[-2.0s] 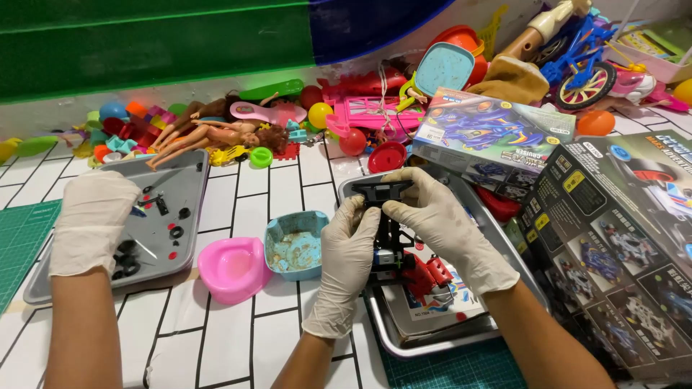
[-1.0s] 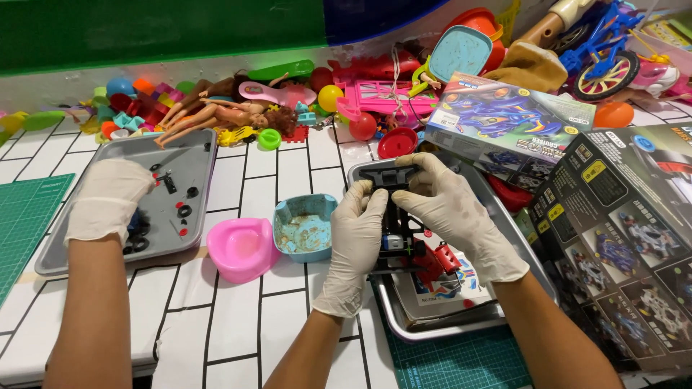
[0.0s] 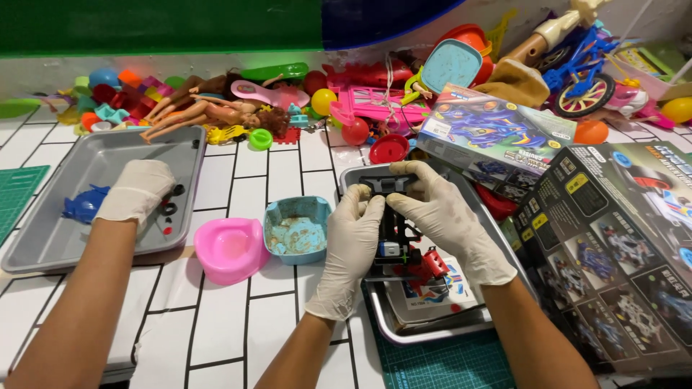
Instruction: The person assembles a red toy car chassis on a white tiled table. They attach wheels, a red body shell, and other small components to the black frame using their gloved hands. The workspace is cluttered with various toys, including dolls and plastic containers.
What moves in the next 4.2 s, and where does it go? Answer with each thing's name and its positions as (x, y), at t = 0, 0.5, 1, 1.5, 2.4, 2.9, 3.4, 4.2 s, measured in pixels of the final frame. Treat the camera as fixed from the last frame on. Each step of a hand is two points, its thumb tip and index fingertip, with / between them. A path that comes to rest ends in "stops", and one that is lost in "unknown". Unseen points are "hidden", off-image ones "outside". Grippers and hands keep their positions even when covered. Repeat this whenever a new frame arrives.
black toy car chassis: (391, 227) (390, 229) (390, 226) (383, 221) (376, 224) (364, 213) (346, 208) (373, 224)
left hand: (379, 200)/(378, 196) (380, 201)/(380, 199) (379, 201)/(378, 198) (373, 196)/(367, 191) (362, 195)/(357, 191) (346, 189)/(348, 183) (320, 173)/(318, 174) (356, 192)/(362, 196)
right hand: (384, 201)/(392, 171) (386, 200)/(389, 172) (388, 208)/(392, 171) (393, 197)/(403, 158) (405, 223)/(408, 216) (411, 214)/(408, 208) (423, 227)/(418, 225) (418, 191)/(417, 167)

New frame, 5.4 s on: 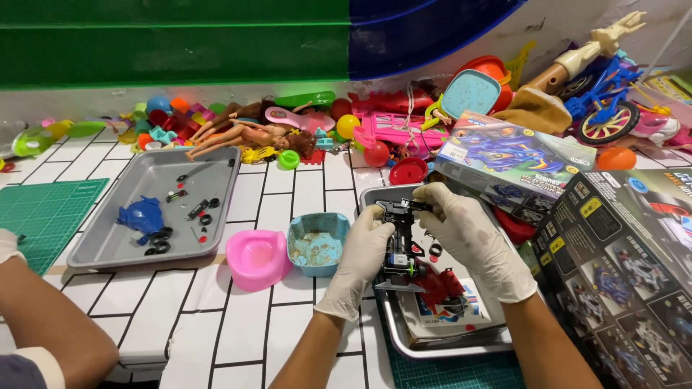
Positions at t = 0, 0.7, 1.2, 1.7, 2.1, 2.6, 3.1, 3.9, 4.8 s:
left hand: (394, 228)/(386, 211) (395, 228)/(383, 208) (395, 230)/(388, 210) (396, 236)/(395, 213) (396, 230)/(390, 216) (407, 233)/(400, 218) (403, 231)/(397, 217) (394, 224)/(391, 209) (392, 223)/(394, 212)
right hand: (419, 219)/(416, 198) (424, 216)/(419, 201) (418, 216)/(417, 199) (421, 212)/(418, 193) (414, 211)/(419, 186) (411, 219)/(411, 208) (411, 220)/(412, 211) (412, 220)/(409, 221) (411, 214)/(414, 206)

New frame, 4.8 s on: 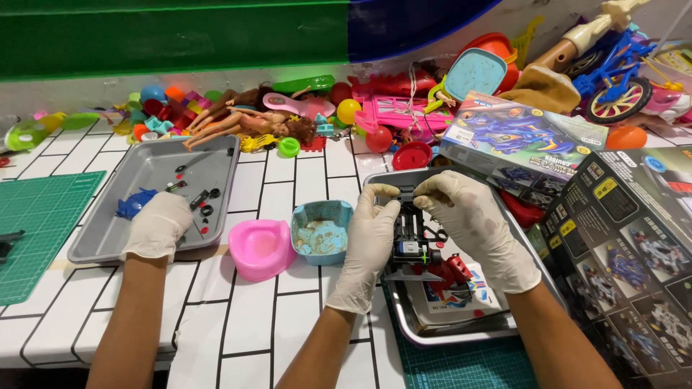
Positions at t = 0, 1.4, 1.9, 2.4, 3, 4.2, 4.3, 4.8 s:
left hand: (396, 210)/(397, 198) (397, 205)/(392, 195) (401, 201)/(405, 206) (401, 204)/(405, 218) (407, 205)/(411, 219) (410, 200)/(406, 205) (411, 202)/(408, 207) (404, 205)/(404, 208)
right hand: (415, 199)/(418, 191) (424, 193)/(426, 189) (423, 192)/(425, 188) (422, 200)/(423, 193) (425, 198)/(426, 192) (422, 198)/(427, 182) stops

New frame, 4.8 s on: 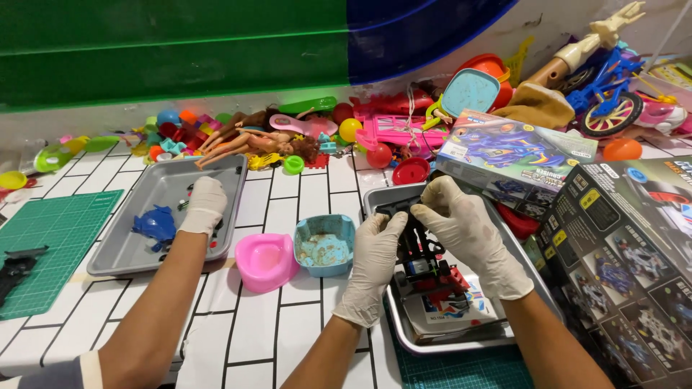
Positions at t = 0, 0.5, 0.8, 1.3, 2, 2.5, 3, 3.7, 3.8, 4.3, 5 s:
black toy car chassis: (414, 245) (415, 246) (411, 240) (411, 239) (410, 242) (395, 235) (392, 236) (367, 218) (364, 216) (369, 220) (393, 229)
left hand: (403, 218)/(403, 221) (409, 213)/(407, 209) (401, 209)/(399, 206) (395, 216)/(400, 223) (398, 206)/(399, 210) (383, 217)/(379, 207) (383, 219)/(367, 205) (349, 209)/(339, 197) (346, 208)/(336, 197) (354, 211)/(346, 198) (377, 217)/(372, 201)
right hand: (414, 208)/(426, 199) (416, 209)/(428, 203) (413, 205)/(420, 195) (412, 220)/(412, 198) (414, 222)/(415, 211) (428, 211)/(428, 200) (432, 239)/(431, 230) (430, 237)/(427, 231) (428, 244)/(428, 239) (467, 284)/(468, 280) (482, 286)/(479, 282)

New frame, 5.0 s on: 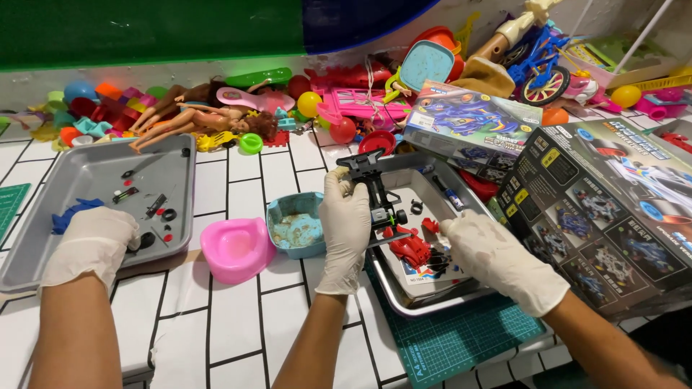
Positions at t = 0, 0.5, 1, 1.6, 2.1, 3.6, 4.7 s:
black toy car chassis: (375, 200) (381, 203) (389, 205) (396, 208) (399, 208) (386, 201) (369, 193)
red toy car body shell: (408, 247) (408, 247) (408, 247) (408, 247) (408, 247) (408, 247) (400, 262)
left hand: (358, 189)/(351, 174) (369, 190)/(362, 175) (383, 190)/(372, 174) (383, 191)/(374, 176) (386, 191)/(379, 176) (369, 184)/(359, 174) (349, 176)/(340, 168)
right hand: (457, 247)/(453, 244) (433, 180)/(430, 174) (425, 178)/(428, 174) (414, 184)/(419, 174) (419, 184)/(419, 179) (421, 179)/(421, 170) (436, 262)/(421, 257)

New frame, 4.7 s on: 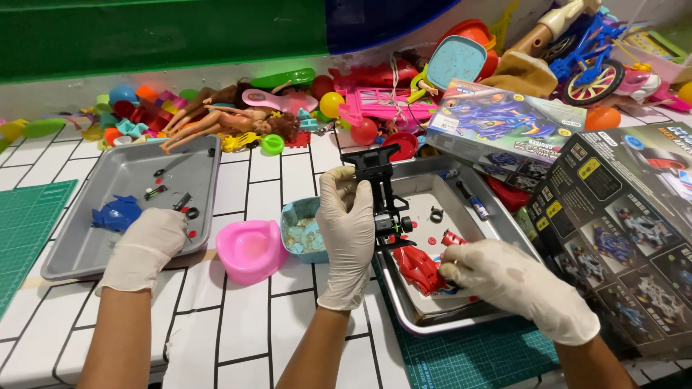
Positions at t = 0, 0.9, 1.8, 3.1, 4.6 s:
black toy car chassis: (382, 200) (376, 197) (399, 213) (399, 212) (387, 200)
red toy car body shell: (418, 270) (416, 221) stops
left hand: (361, 182)/(352, 173) (359, 186)/(347, 175) (382, 206)/(367, 192) (382, 195)/(376, 184) (365, 185)/(357, 178)
right hand: (454, 275)/(439, 268) (469, 311)/(461, 305) (493, 275)/(485, 270) (454, 257)/(452, 240) (420, 180)/(413, 161)

